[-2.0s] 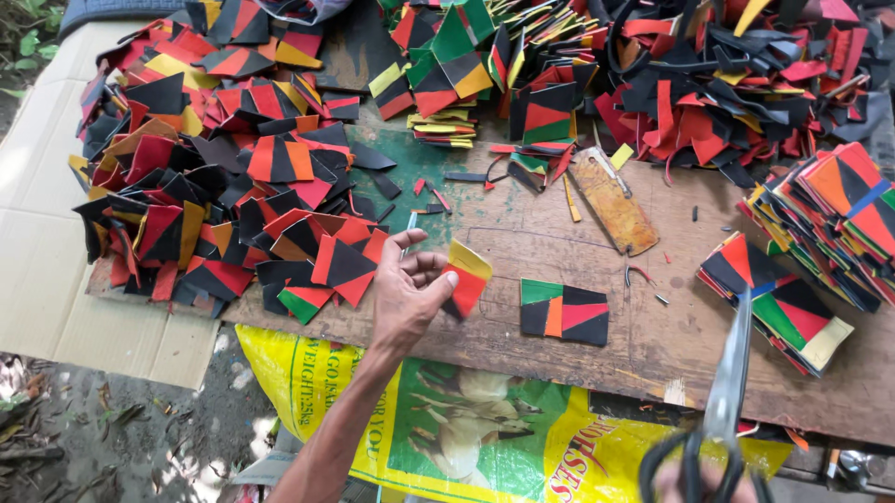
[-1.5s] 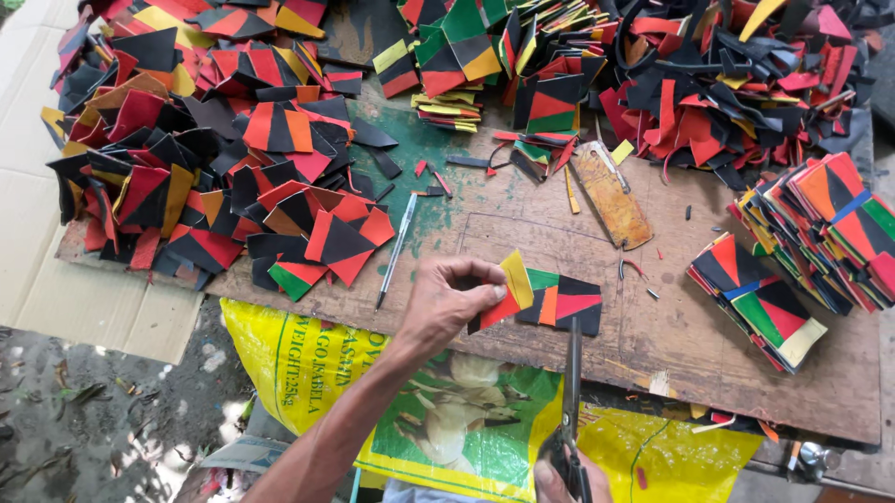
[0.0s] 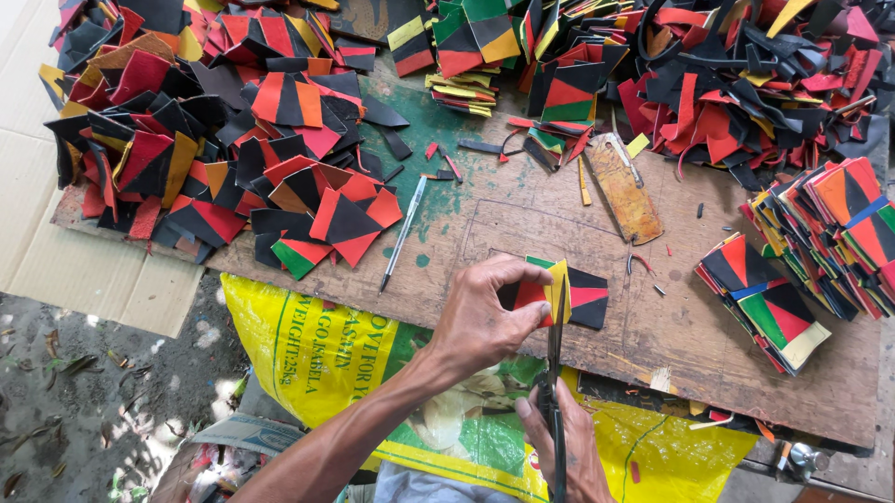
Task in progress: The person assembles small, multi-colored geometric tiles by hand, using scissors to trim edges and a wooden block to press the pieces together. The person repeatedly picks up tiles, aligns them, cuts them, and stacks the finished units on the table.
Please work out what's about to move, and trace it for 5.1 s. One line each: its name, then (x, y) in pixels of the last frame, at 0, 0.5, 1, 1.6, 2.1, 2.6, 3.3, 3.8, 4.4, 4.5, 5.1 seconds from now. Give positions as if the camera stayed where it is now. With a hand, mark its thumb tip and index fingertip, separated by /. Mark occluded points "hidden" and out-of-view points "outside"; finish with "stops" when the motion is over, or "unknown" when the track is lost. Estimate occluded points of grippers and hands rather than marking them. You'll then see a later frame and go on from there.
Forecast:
large black-handled scissors: (552, 391) (555, 390) (554, 384) (566, 353) (690, 324) (683, 328) (583, 404) (551, 379) (558, 381) (563, 378) (567, 379)
yellow, red and black tile: (538, 293) (541, 293) (539, 291) (552, 286) (512, 273) (520, 274) (514, 253) (530, 279) (533, 292) (533, 293) (545, 322)
left hand: (543, 308)/(543, 281) (546, 308)/(548, 278) (545, 306)/(549, 274) (562, 299)/(563, 268) (504, 276)/(501, 253) (507, 280)/(498, 237) (521, 265)/(504, 208) (542, 297)/(543, 263) (547, 305)/(552, 275) (548, 308)/(553, 277) (559, 331)/(567, 300)
right hand: (519, 399)/(535, 407) (534, 401)/(538, 413) (529, 401)/(530, 416) (539, 365)/(542, 393) (665, 362)/(725, 359) (675, 366)/(719, 362) (563, 452)/(552, 438) (534, 417)/(537, 390) (516, 414)/(531, 421) (529, 421)/(534, 415) (539, 401)/(541, 416)

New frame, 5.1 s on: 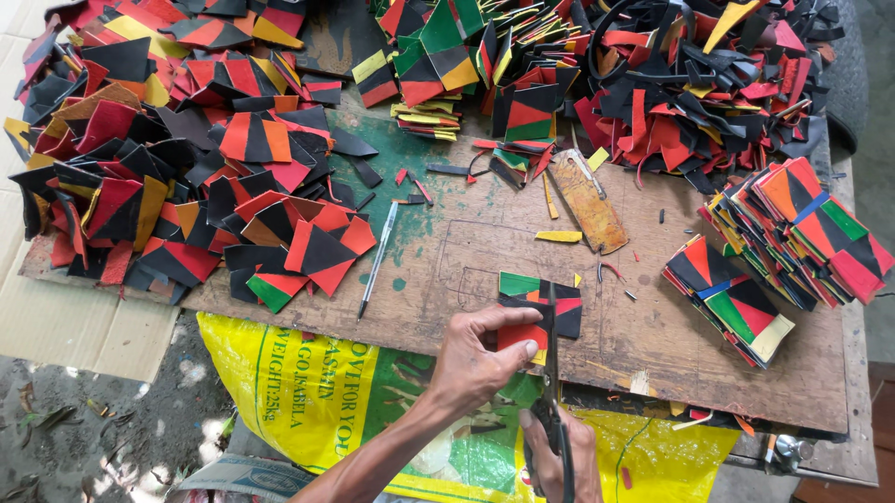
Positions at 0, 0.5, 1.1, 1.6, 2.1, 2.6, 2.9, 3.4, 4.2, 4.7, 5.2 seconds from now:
large black-handled scissors: (550, 394) (626, 358) (650, 335) stops
yellow, red and black tile: (522, 340) (458, 283) (465, 290) (488, 296) (474, 292) (497, 291) (499, 292) (502, 295) (628, 275) (696, 265) (694, 269)
wide green, orange, red and black patchwork panel: (540, 302) (540, 302) (540, 302) (547, 305) (553, 304) (549, 303) (547, 304) (546, 304) (675, 311) (738, 313) (760, 306)
left hand: (535, 347)/(540, 317) (465, 290)/(445, 249) (456, 291)/(451, 266) (478, 284)/(471, 275) (460, 284)/(455, 283) (490, 292)/(476, 284) (504, 281)/(500, 250) (509, 287)/(512, 272) (651, 262)/(648, 243) (723, 258)/(720, 238) (725, 250)/(721, 245)
right hand: (524, 418)/(528, 433) (611, 399)/(654, 391) (658, 372)/(677, 361) (571, 317)/(578, 304) (581, 321)/(589, 308) (552, 313)/(568, 282) (551, 314)/(564, 278) (550, 308)/(562, 280) (691, 306)/(703, 295) (782, 314)/(800, 310) (754, 344)/(801, 307)

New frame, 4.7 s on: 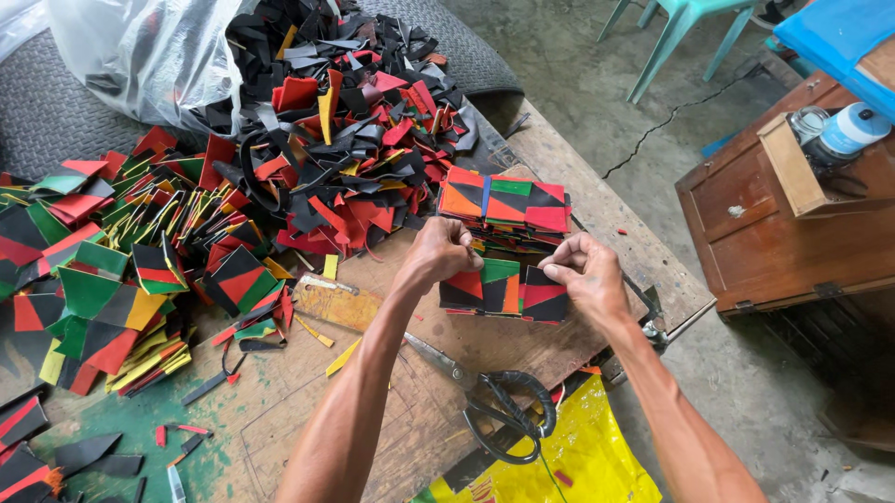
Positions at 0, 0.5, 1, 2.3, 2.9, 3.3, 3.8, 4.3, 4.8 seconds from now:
wide green, orange, red and black patchwork panel: (523, 291) (521, 286) (523, 287) (511, 270) (510, 275) (510, 275) (523, 278) (512, 287) (512, 287)
left hand: (476, 263)/(459, 252) (474, 254)/(469, 252) (476, 253)/(468, 250) (458, 304)/(464, 260) (448, 298)/(467, 266) (453, 299)/(459, 252) (449, 299)/(447, 266) (433, 302)/(424, 275) (335, 477)/(306, 457)
right hand: (547, 268)/(554, 256) (540, 319)/(543, 267) (541, 317)/(544, 263) (504, 306)/(488, 284) (500, 305)/(490, 274) (513, 293)/(511, 265) (543, 309)/(547, 273) (572, 300)/(580, 277) (403, 440)/(380, 410)

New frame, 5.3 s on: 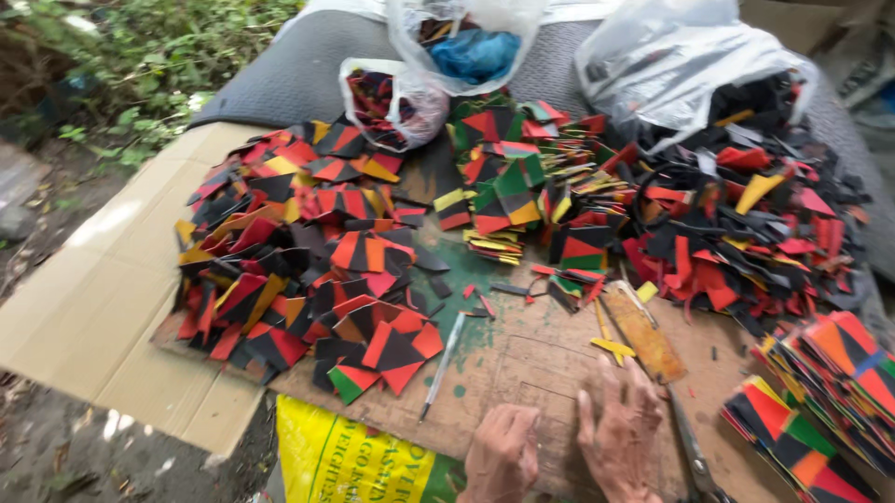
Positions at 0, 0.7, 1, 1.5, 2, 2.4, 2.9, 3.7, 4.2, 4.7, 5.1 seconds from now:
green, red and black square tile: (352, 381) (352, 381) (352, 381) (352, 381) (341, 376) (585, 432) (589, 428) (594, 418) stops
left hand: (530, 432)/(534, 417) (545, 418)/(525, 375) (543, 418)/(523, 372) (372, 371)/(344, 339) (335, 359)/(319, 351) (540, 410)/(539, 385) (558, 442)/(560, 381) (544, 394)/(544, 367) (569, 434)/(573, 379) (589, 407)/(588, 387) (545, 418)/(546, 375)
right hand: (581, 397)/(601, 362) (579, 368)/(584, 340) (581, 369)/(586, 340) (583, 369)/(591, 339) (592, 369)/(603, 342) (657, 431)/(647, 408) (616, 470)/(629, 445) (642, 453)/(641, 435) (610, 462)/(620, 439) (627, 457)/(637, 436) (623, 458)/(631, 435)

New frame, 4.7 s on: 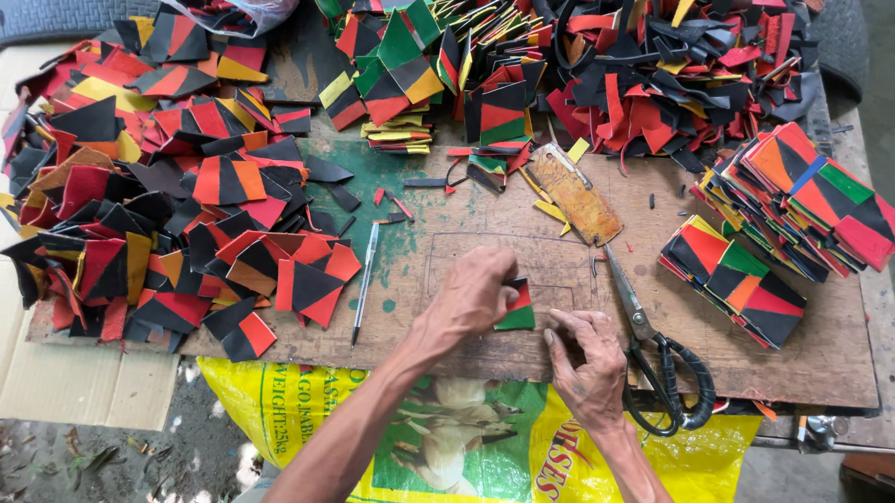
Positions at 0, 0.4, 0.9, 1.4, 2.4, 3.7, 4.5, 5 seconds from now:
green, red and black square tile: (515, 306) (505, 307) (505, 307) (505, 309) (496, 313) (510, 303) stops
red, black and orange tile: (256, 270) (256, 270) (256, 270) (256, 270) hidden (321, 282) (456, 302) (452, 295)
left hand: (510, 291)/(506, 272) (464, 316)/(457, 272) (465, 311)/(463, 269) (469, 315)/(474, 273) (474, 329)/(468, 287) (304, 295)/(299, 274) (434, 317)/(429, 300) (422, 293)/(426, 280)
right hand: (549, 334)/(555, 311) (545, 335)/(550, 311) (543, 335)/(550, 305) (532, 336)/(534, 315) (524, 344)/(530, 324) (543, 331)/(542, 316) (549, 325)/(548, 310) (549, 327)/(548, 311)

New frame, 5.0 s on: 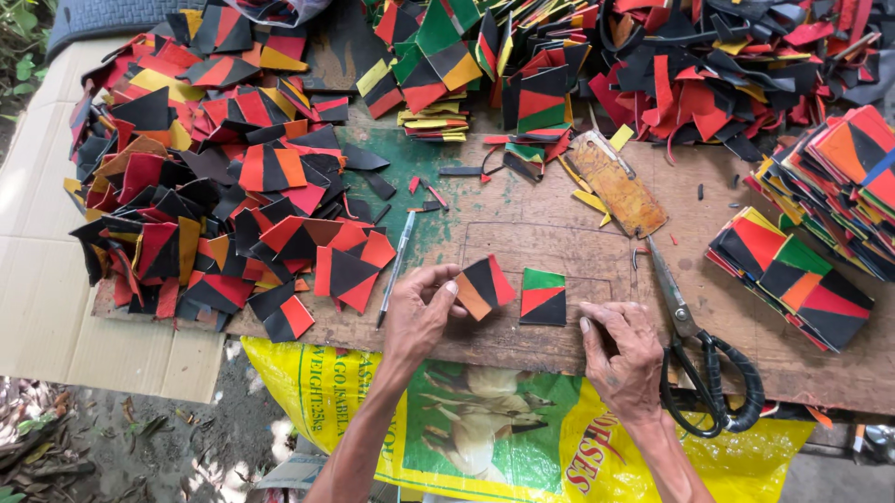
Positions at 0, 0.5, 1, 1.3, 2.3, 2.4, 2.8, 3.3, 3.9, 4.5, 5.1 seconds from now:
red, black and orange tile: (484, 286) (492, 293) (494, 293) (480, 298) (523, 305) (540, 303) (502, 300) (490, 301) (497, 297) stops
left hand: (453, 284)/(457, 270) (462, 307)/(459, 288) (480, 290)/(472, 265) (453, 296)/(451, 287) (493, 314)/(490, 299) (510, 313)/(508, 296) (479, 282)/(488, 273) (478, 271)/(478, 264) (476, 259)/(482, 263) (474, 273)/(477, 255) (479, 266)/(481, 256)
right hand: (588, 322)/(587, 306) (590, 322)/(591, 306) (592, 323)/(593, 307) (590, 323)/(591, 307) (611, 325)/(608, 306) (617, 329)/(613, 308) (616, 337)/(613, 315) (548, 324)/(542, 302) (550, 326)/(527, 301) (544, 325)/(537, 303) (557, 333)/(519, 307)

